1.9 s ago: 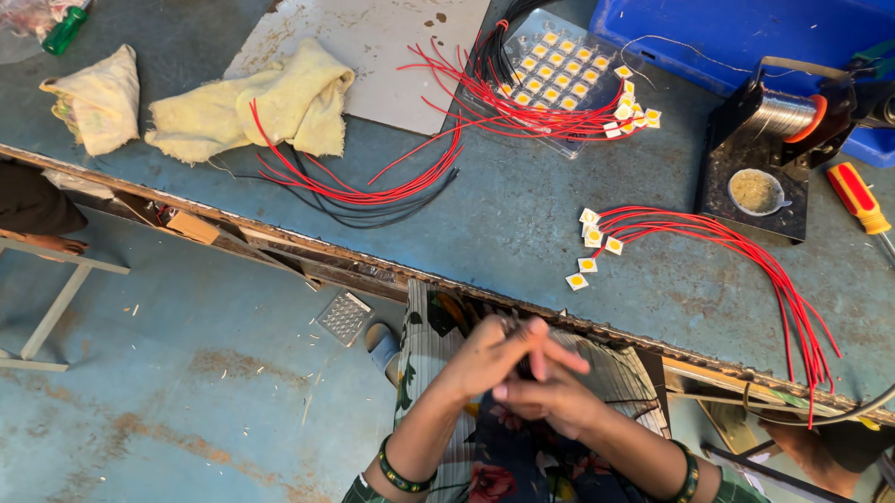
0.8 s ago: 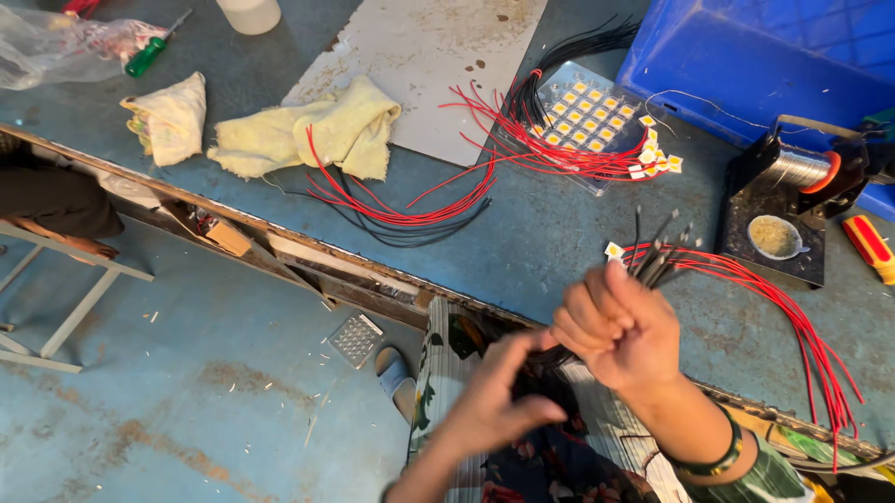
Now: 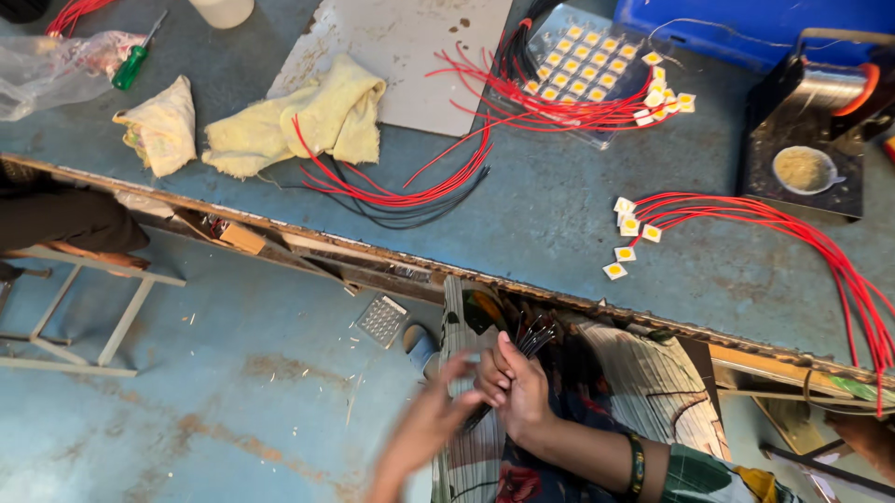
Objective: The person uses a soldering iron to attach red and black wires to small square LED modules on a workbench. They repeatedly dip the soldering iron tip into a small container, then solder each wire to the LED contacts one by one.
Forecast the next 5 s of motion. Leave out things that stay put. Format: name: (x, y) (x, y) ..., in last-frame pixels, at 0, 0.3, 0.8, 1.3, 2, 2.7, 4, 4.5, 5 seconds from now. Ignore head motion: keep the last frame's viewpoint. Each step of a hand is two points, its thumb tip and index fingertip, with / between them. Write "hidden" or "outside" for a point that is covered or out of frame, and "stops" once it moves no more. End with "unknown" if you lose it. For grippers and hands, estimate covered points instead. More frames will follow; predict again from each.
bundle of black wires: (478, 408) (505, 400) (491, 452) (498, 459) (498, 455) (499, 464) (499, 451) stops
left hand: (470, 396)/(457, 353) (532, 391)/(522, 372) (541, 424)/(542, 430) (567, 436)/(564, 451) (570, 429)/(571, 444) (582, 434)/(571, 448) (559, 411)/(576, 414) (564, 400)/(576, 407) (564, 401)/(579, 403)
right hand: (510, 333)/(515, 371) (540, 346)/(541, 373) (553, 374)/(540, 413) (610, 346)/(520, 362) (608, 349)/(525, 358) (604, 359)/(509, 346) (590, 410)/(581, 392) (580, 401)/(582, 388) (585, 391)/(582, 364)

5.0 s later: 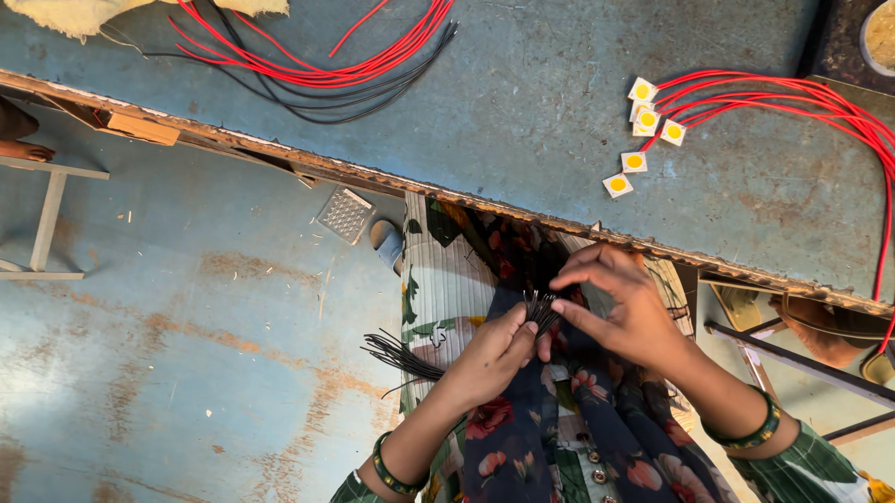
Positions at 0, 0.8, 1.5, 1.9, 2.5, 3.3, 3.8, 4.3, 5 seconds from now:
left hand: (534, 323)/(549, 323) (534, 326)/(538, 332) (557, 342)/(573, 346) (561, 349)/(567, 358) (562, 350)/(571, 360) (566, 337)/(556, 348) (569, 340)/(549, 345) (567, 342)/(564, 352) (562, 323)/(566, 337)
right hand: (558, 314)/(557, 286) (551, 324)/(555, 310) (605, 276)/(521, 259) (632, 294)/(492, 267) (624, 323)/(486, 281) (576, 335)/(579, 322) (576, 340)/(584, 327) (622, 303)/(573, 265) (671, 286)/(562, 236)

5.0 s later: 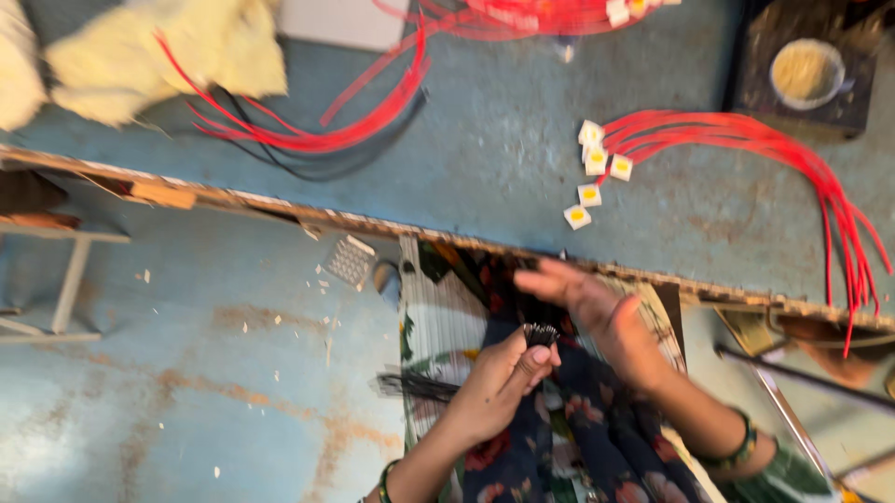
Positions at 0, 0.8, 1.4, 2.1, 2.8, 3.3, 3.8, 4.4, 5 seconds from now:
bundle of black wires: (468, 391) (536, 276) (769, 277) outside outside outside outside outside outside
left hand: (545, 346)/(552, 360) (555, 259)/(567, 257) (548, 276)/(566, 249) (493, 248)/(509, 241) (494, 253)/(507, 244) (492, 253)/(510, 249) stops
right hand: (637, 303)/(541, 265) (562, 273)/(544, 240) (706, 202)/(697, 243) (786, 72)/(802, 103) (793, 69)/(817, 85) (776, 91)/(796, 108) (782, 68)/(806, 102) (777, 71)/(806, 110) (773, 75)/(802, 114)

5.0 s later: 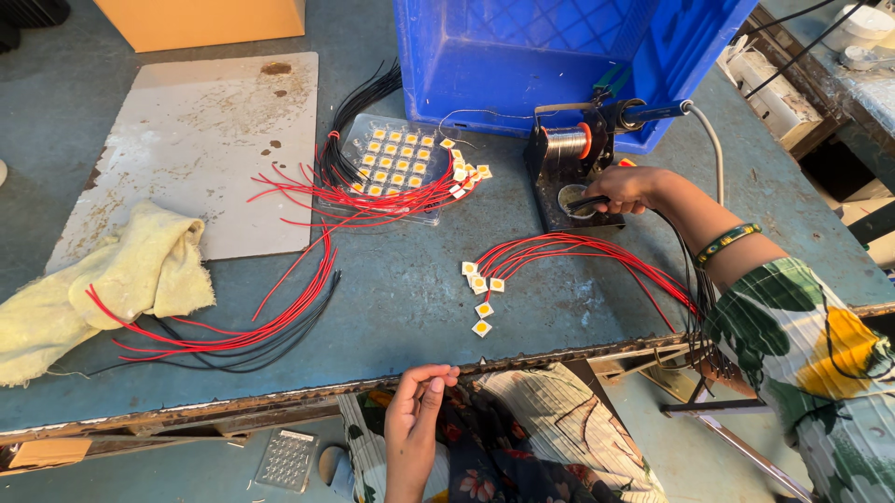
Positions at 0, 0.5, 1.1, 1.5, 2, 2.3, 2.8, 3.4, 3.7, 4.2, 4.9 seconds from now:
bundle of black wires: (678, 235) (691, 232) (656, 234) (480, 341) (364, 313) (329, 306) (307, 335) (288, 336) (286, 314) (297, 336) (259, 336)
bunch of loose red wires: (245, 337) (245, 337) (245, 337) (245, 337) (245, 337) (245, 337) (245, 337) (245, 337) (262, 309) (265, 298) (265, 298)
left hand: (437, 380)/(447, 371) (442, 381)/(452, 371) (472, 394)/(471, 361) (502, 368)/(472, 325) (369, 320)/(364, 309) (333, 313)/(325, 301) (314, 350)/(294, 336) (291, 351)/(283, 326) (280, 327)/(286, 304) (280, 354)/(299, 318) (232, 339)/(250, 325)
right hand: (566, 196)/(593, 213) (590, 157)/(613, 196) (708, 64)/(680, 151) (514, 200)/(499, 249) (476, 231)/(435, 253) (477, 353)/(449, 361) (489, 356)/(468, 368) (477, 360)/(462, 368) (466, 362)/(456, 357) (470, 368)/(461, 365) (472, 370)/(463, 367)

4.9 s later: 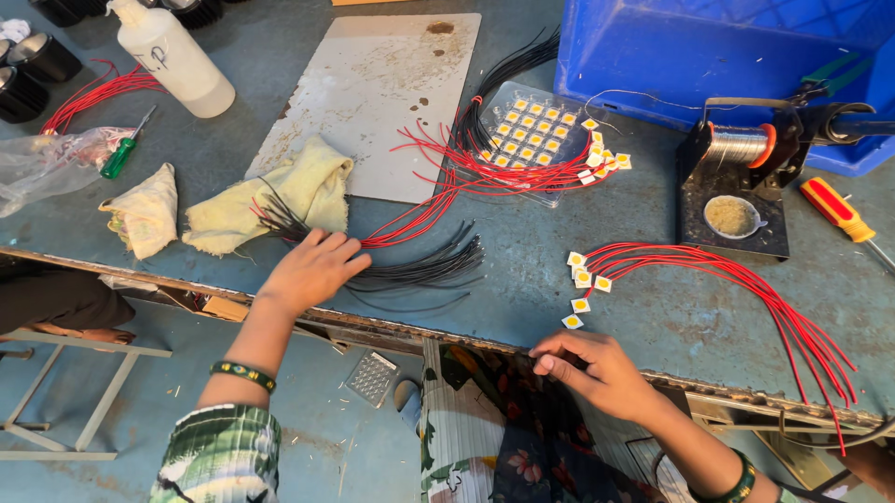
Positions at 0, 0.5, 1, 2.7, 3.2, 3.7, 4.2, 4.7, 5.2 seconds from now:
bundle of black wires: (368, 271) (365, 268) (382, 265) (394, 270) stops
blue soldering iron: (864, 129) (864, 129) (864, 129) hidden hidden hidden outside (820, 201) (818, 197)
LED module with red wire: (576, 260) (576, 260) (576, 260) (560, 242) (557, 233) (555, 223) (553, 214) stops
left hand: (347, 267)/(363, 259) (345, 285)/(363, 247) (419, 275)/(425, 255) (560, 248)/(563, 228) (568, 243)/(570, 223) (548, 251)/(570, 227) (552, 273)/(566, 250) (586, 301)/(589, 282) (584, 323)/(573, 298)

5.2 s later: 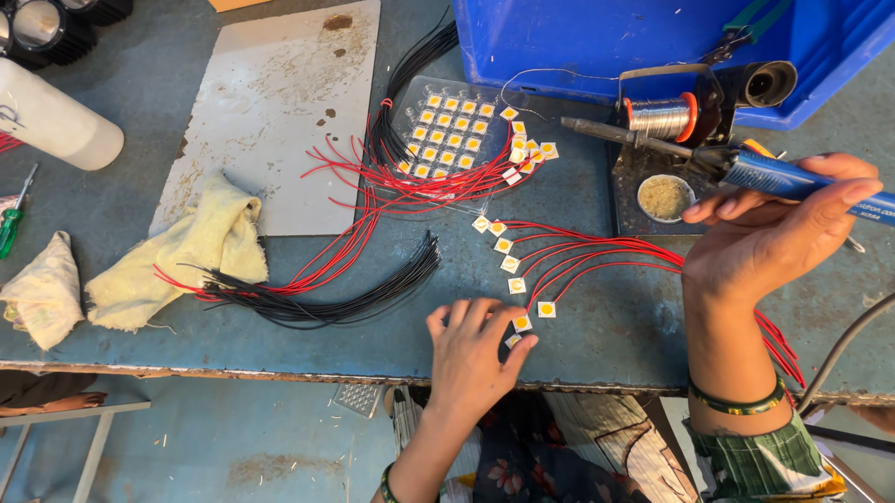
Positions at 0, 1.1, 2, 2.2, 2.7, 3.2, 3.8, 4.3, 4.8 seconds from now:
blue soldering iron: (748, 170) (745, 167) (727, 157) (721, 180) (694, 247) (641, 300) (631, 314) (627, 314) (622, 317)
single black wire: hidden hidden hidden (401, 344) (421, 351) stops
left hand: (532, 337)/(518, 311) (535, 331)/(529, 301) (439, 292)/(432, 288) (490, 329)/(482, 322) (534, 333)/(524, 329) stops
right hand: (861, 210)/(799, 179) (863, 201)/(792, 176) (778, 178)/(776, 166) (797, 202)/(772, 186) (739, 221)/(726, 229) (623, 296)/(632, 289) (606, 310)/(619, 301) (600, 308)/(617, 300) (595, 313)/(612, 302)

